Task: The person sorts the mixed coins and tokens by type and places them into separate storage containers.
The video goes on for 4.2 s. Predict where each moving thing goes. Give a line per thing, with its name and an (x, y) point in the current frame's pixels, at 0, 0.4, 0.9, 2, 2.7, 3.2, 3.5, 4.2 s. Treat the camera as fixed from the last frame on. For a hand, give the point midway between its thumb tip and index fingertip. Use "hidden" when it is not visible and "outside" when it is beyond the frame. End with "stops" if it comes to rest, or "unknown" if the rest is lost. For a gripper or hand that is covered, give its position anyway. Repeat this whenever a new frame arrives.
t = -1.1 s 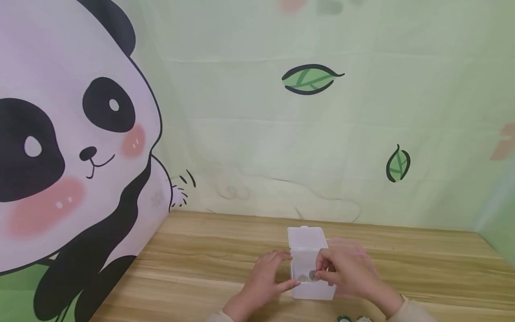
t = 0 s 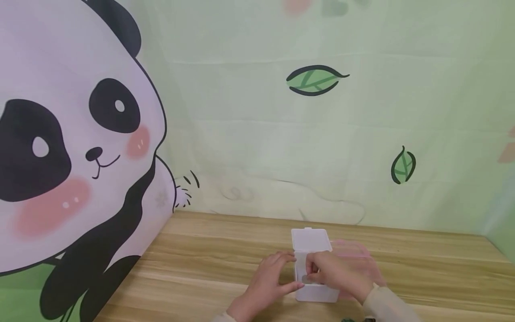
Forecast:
right hand: (301, 269) (302, 269) (304, 269) (303, 267) (306, 263) (306, 271) (301, 283) (293, 309)

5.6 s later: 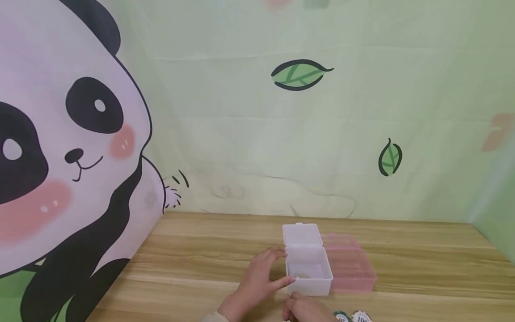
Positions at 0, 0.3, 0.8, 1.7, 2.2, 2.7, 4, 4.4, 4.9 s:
silver coin: hidden hidden hidden (293, 311) (300, 285) (302, 268) (298, 276) stops
right hand: (283, 310) (283, 310) (283, 311) (287, 297) (293, 273) (297, 257) (294, 263) stops

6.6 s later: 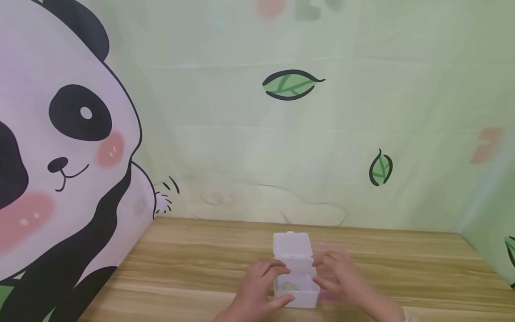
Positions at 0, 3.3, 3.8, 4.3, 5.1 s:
left hand: (286, 275) outside unknown
right hand: (306, 264) (342, 268) stops

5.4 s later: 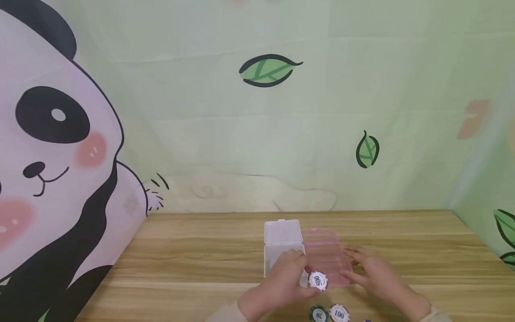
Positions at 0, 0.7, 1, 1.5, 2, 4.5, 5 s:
purple and white 500 poker chip: (318, 282) (319, 262) (315, 269) stops
left hand: (307, 272) (309, 254) (308, 253) (309, 252) (317, 260) unknown

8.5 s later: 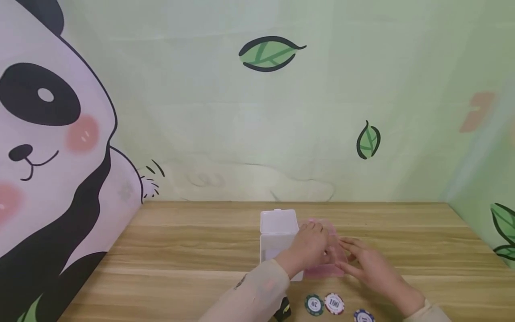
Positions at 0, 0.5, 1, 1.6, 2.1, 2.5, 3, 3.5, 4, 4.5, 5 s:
left hand: (319, 238) (316, 242) (320, 249) (325, 269) (335, 287) (339, 290) (345, 300) (352, 305) (352, 307) (350, 305) (348, 304)

